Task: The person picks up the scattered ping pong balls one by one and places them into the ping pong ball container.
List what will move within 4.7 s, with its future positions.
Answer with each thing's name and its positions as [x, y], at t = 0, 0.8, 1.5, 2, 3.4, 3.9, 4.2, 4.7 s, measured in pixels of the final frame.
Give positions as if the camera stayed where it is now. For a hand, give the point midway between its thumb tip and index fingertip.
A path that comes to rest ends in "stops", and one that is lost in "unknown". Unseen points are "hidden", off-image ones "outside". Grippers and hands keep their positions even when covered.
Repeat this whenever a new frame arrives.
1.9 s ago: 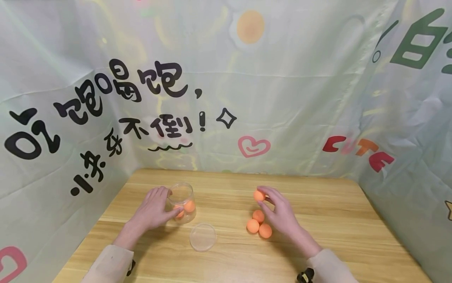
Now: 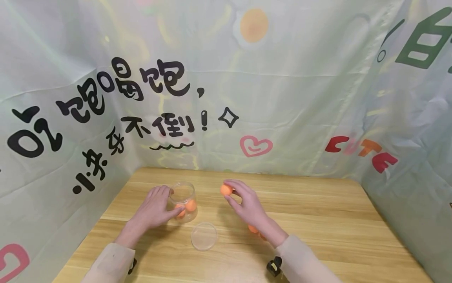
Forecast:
orange ping pong ball: [227, 189] [212, 188] [200, 187] [193, 189] [183, 198] stops
right hand: [228, 191] [213, 189] [200, 188] [193, 189] [189, 188] [192, 187] [196, 185] [205, 184]

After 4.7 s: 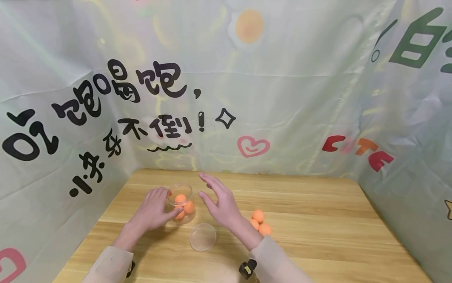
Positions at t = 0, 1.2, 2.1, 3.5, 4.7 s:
right hand: [202, 185] [233, 193] [253, 207] [266, 231] [269, 232]

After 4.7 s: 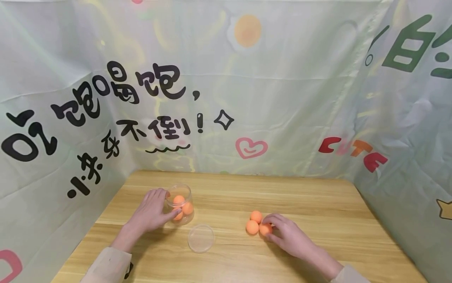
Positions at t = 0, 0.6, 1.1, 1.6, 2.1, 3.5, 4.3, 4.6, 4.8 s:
orange ping pong ball: [266, 229] [267, 223] [264, 217] [258, 211] [249, 207] [225, 198] [208, 194] [204, 193] [201, 193]
right hand: [267, 232] [270, 226] [266, 219] [262, 215] [253, 209] [229, 201] [212, 196] [207, 195] [204, 195]

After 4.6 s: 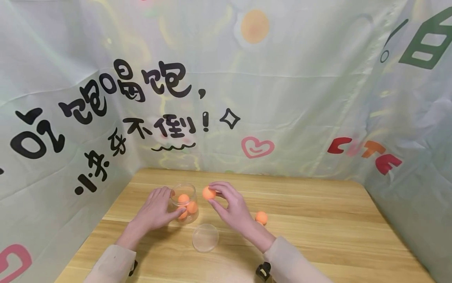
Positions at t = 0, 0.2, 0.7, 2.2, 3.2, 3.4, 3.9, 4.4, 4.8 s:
orange ping pong ball: [209, 193] [206, 193] [199, 190] [188, 189] [189, 207] stops
right hand: [212, 195] [209, 195] [203, 192] [192, 189] [197, 188] [199, 185] [210, 184] [227, 183] [239, 185]

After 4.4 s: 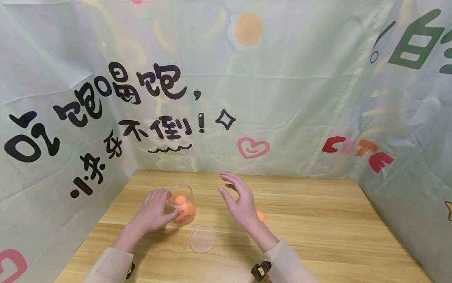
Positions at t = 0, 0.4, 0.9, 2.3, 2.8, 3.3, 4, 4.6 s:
orange ping pong ball: [260, 216] [260, 216] [260, 216] [260, 216] [257, 217] [258, 215] [258, 213] [255, 206]
right hand: [223, 184] [234, 185] [247, 189] [262, 211] [261, 214] [260, 216] [261, 213] [259, 207]

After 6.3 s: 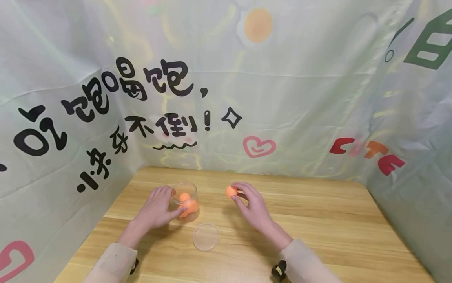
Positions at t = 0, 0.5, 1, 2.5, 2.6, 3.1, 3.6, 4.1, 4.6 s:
orange ping pong ball: [232, 191] [222, 189] [214, 188] [194, 184] [193, 184] [190, 186] [190, 193] stops
right hand: [235, 193] [226, 191] [217, 189] [197, 185] [196, 185] [193, 186] [193, 187] [196, 186] [204, 184]

